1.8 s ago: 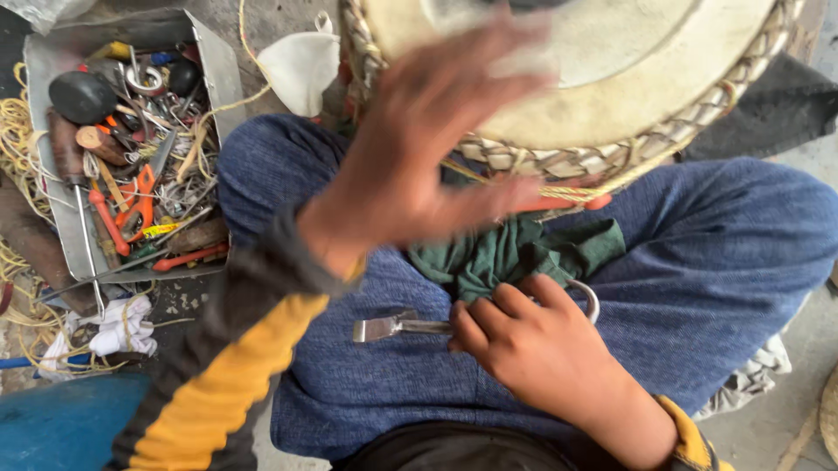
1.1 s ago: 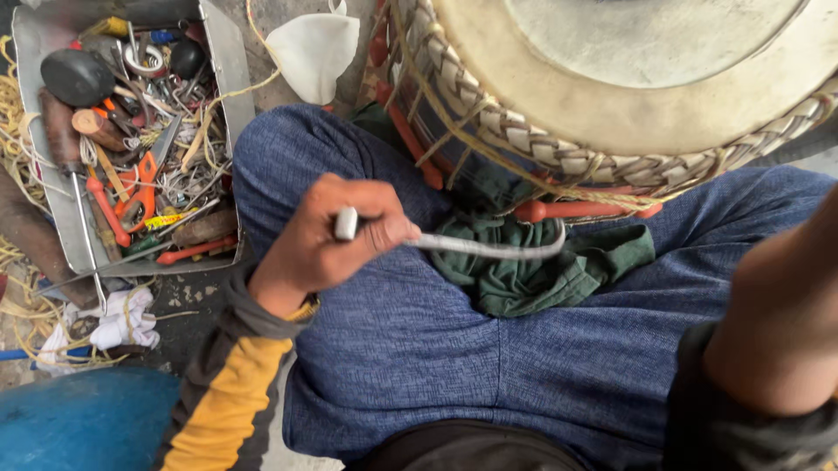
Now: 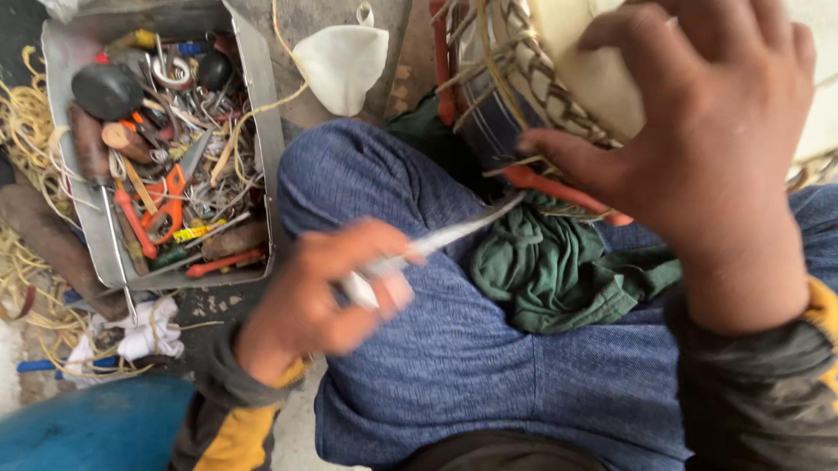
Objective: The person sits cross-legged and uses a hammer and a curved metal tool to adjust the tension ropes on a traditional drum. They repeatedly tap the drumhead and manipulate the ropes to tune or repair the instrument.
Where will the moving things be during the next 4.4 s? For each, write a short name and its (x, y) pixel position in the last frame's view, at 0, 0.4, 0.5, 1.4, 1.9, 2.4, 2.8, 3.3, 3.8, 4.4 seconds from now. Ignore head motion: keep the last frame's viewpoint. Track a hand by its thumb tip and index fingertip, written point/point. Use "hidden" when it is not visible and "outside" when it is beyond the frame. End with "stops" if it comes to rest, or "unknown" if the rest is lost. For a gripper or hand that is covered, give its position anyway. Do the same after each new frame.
metal hammer with hooked handle: (419, 249) (532, 376) (548, 394) (521, 366) (517, 351) (545, 366) (528, 359) (559, 363) stops
rope-laced tabla drum: (628, 85) (663, 122) (679, 121) (654, 108) (652, 109) (656, 116) (657, 111) (664, 103) (672, 106) (671, 110)
left hand: (390, 299)/(396, 283) outside/(538, 458) outside/(556, 470) (539, 431)/(493, 432) (527, 412)/(490, 430) (564, 441)/(524, 440) (546, 429)/(498, 439) (591, 448)/(536, 457) (594, 438)/(540, 454) (587, 442)/(534, 460)
right hand: (563, 139)/(609, 85) (582, 177)/(655, 115) (572, 191)/(660, 128) (572, 243)/(652, 188) (581, 232)/(626, 178) (602, 255)/(649, 189) (705, 235)/(735, 229) (623, 239)/(678, 247) (637, 234)/(668, 239) (642, 242)/(673, 234)

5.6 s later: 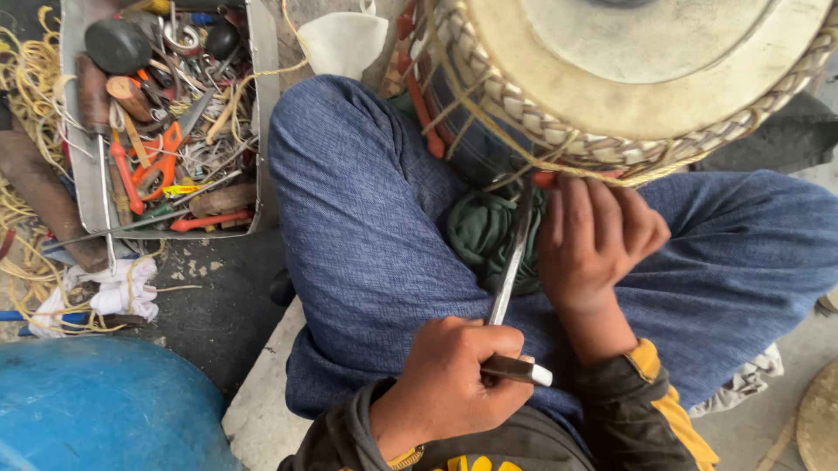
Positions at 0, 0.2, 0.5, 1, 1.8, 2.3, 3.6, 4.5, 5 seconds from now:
metal hammer with hooked handle: (503, 296) (507, 301) (509, 297) (506, 302) (511, 335) (530, 333) (529, 326) (536, 329) (546, 342)
rope-laced tabla drum: (609, 79) (605, 85) (606, 81) (615, 79) (604, 104) (619, 112) (595, 116) (604, 116) (601, 113)
left hand: (525, 368)/(485, 378) (533, 371)/(496, 380) (535, 372)/(496, 381) (526, 380)/(490, 386) (542, 401)/(516, 401) (561, 398)/(543, 392) (565, 395)/(547, 389) (573, 400)/(555, 394) (589, 414)/(566, 415)
right hand: (561, 193)/(566, 184) (548, 193)/(546, 180) (533, 193)/(540, 193) (562, 203)/(575, 182) (540, 213)/(586, 146) (542, 203)/(597, 145) (580, 213)/(589, 143) (625, 198)/(593, 192) (617, 176)/(598, 184)

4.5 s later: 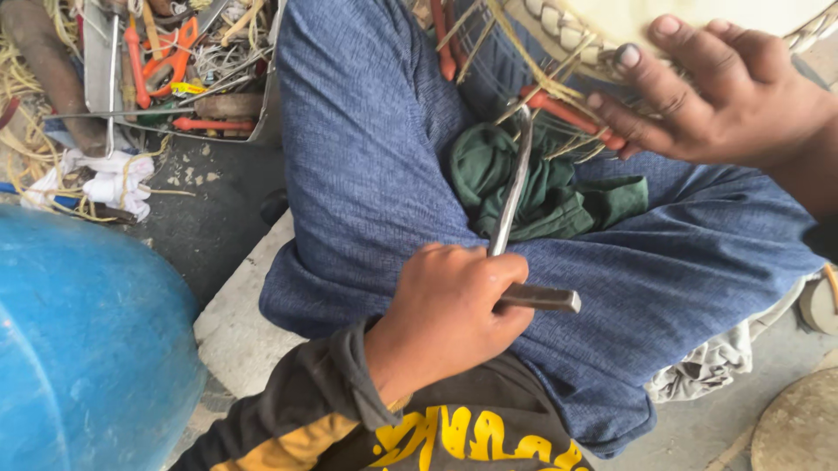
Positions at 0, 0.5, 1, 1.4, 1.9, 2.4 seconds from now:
metal hammer with hooked handle: (503, 229) (510, 241) (479, 219) (460, 158) (592, 216) (609, 214)
rope-laced tabla drum: (615, 52) (614, 54) (613, 54) (630, 30) stops
left hand: (526, 303)/(510, 296) (539, 316)/(515, 313) (489, 293)/(469, 285) (436, 127)/(451, 57) (552, 1)/outside outside
right hand: (619, 124)/(587, 104) (616, 105)/(594, 100) (526, 194)/(512, 142) (474, 192)/(472, 166) (589, 225)/(575, 227) (601, 216)/(594, 220)

